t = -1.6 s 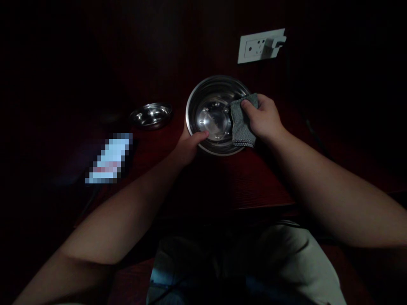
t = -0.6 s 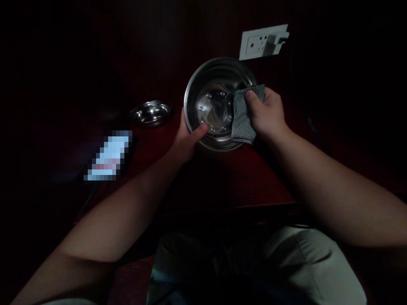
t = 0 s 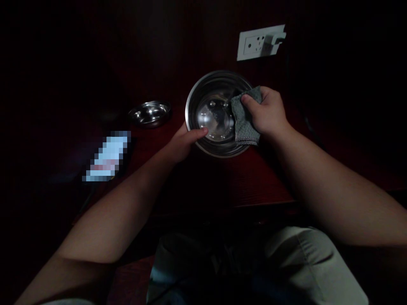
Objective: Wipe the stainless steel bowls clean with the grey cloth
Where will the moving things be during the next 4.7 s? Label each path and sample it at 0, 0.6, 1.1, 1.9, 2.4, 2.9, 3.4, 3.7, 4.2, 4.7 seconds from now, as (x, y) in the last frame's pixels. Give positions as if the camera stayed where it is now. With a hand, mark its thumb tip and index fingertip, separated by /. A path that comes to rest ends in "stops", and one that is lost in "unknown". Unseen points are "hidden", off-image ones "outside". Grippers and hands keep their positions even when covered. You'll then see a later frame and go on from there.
large stainless steel bowl: (219, 114) (223, 101) (216, 106) (215, 112) (214, 112) (216, 118) (213, 117) (210, 119) (206, 117) (214, 122)
grey cloth: (245, 118) (247, 112) (241, 116) (241, 118) (239, 121) (242, 123) (236, 124) (235, 125) (229, 124) (236, 126)
left hand: (209, 129)/(212, 116) (211, 134)/(213, 117) (207, 132)/(212, 132) (208, 130)/(214, 119) (209, 131)/(213, 115) (206, 131)/(211, 120) (204, 127)/(201, 113) (204, 126)/(197, 112) (199, 124)/(190, 108) (209, 130)/(201, 110)
right hand: (243, 95)/(245, 103) (249, 88)/(248, 97) (243, 94)/(246, 100) (239, 98)/(241, 102) (237, 102)/(239, 105) (238, 102)/(240, 106) (236, 103)/(236, 107) (236, 104)/(235, 106) (234, 107)/(240, 111) (239, 106)/(241, 110)

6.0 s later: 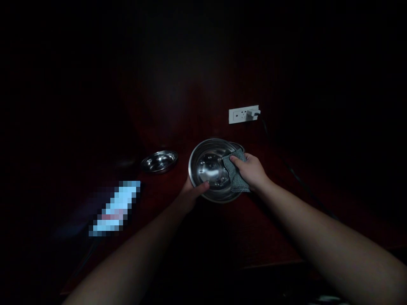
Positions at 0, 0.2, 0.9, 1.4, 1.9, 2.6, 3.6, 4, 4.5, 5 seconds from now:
left hand: (209, 183)/(204, 164) (212, 187)/(202, 161) (209, 187)/(203, 162) (209, 187)/(205, 161) (203, 183)/(209, 169) (218, 193)/(217, 171) (213, 188)/(218, 178) (207, 184)/(210, 170) (202, 177)/(209, 171) (203, 179)/(210, 171)

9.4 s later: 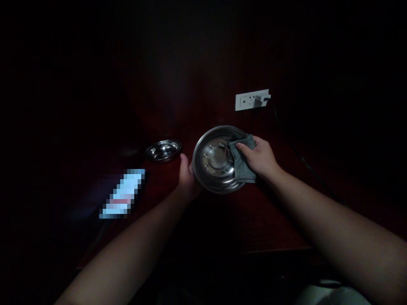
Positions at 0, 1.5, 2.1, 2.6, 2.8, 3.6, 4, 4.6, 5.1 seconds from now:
large stainless steel bowl: (221, 159) (226, 149) (229, 160) (231, 169) (230, 168) (222, 160) (223, 166) (221, 153) (221, 150)
grey cloth: (242, 159) (246, 155) (250, 159) (252, 161) (252, 161) (245, 161) (246, 164) (243, 158) (242, 157)
left hand: (186, 153)/(211, 152) (201, 159)/(210, 150) (216, 179)/(221, 170) (211, 183)/(220, 176) (211, 178)/(218, 175) (209, 163)/(220, 163) (203, 163)/(217, 166) (218, 177)/(219, 160) (219, 172)/(218, 157)
right hand: (236, 145)/(238, 145) (243, 139)/(244, 141) (241, 143)/(243, 144) (239, 146)/(240, 146) (239, 145)/(239, 145) (237, 145)/(238, 145) (236, 148)/(237, 149) (240, 141)/(241, 144) (241, 141)/(241, 144)

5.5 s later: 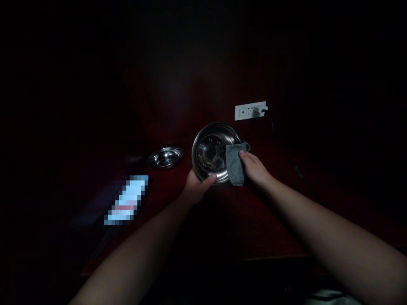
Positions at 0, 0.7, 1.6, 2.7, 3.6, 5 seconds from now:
large stainless steel bowl: (216, 153) (217, 155) (219, 158) (221, 158) (225, 163) (225, 162)
grey cloth: (235, 164) (246, 157) (239, 158) (236, 158) (242, 160) (241, 158)
left hand: (217, 175)/(214, 161) (217, 177)/(213, 163) (218, 179)/(215, 163) (222, 181)/(217, 160) (226, 189)/(225, 167) (227, 189)/(226, 167)
right hand: (239, 150)/(236, 158) (257, 143)/(251, 154) (243, 148)/(240, 152) (238, 157)/(236, 151) (235, 159)/(238, 152) (240, 154)/(243, 150)

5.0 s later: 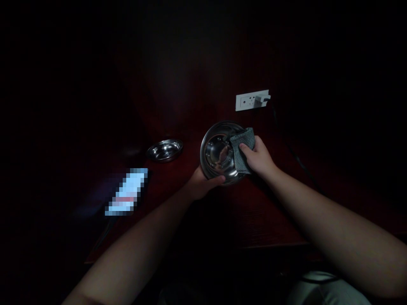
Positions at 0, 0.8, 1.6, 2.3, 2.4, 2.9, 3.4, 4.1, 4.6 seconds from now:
large stainless steel bowl: (225, 153) (232, 165) (225, 158) (224, 159) (223, 159) (220, 154) (219, 154) (217, 151) (216, 151)
grey cloth: (242, 150) (244, 153) (241, 156) (241, 157) (241, 156) (240, 155) (241, 154) (234, 159) (234, 159)
left hand: (227, 180)/(226, 159) (220, 186)/(226, 176) (224, 182)/(222, 158) (212, 182)/(220, 172) (212, 180)/(219, 167) (215, 175)/(217, 163) (217, 172)/(215, 161) (218, 169)/(213, 151) (219, 168)/(217, 153)
right hand: (241, 145)/(243, 141) (242, 143)/(249, 148) (240, 146)/(242, 147) (239, 147)/(242, 146) (239, 145)/(243, 146) (240, 142)/(241, 142) (245, 139)/(242, 141) (232, 152)/(232, 147) (232, 153)/(233, 146)

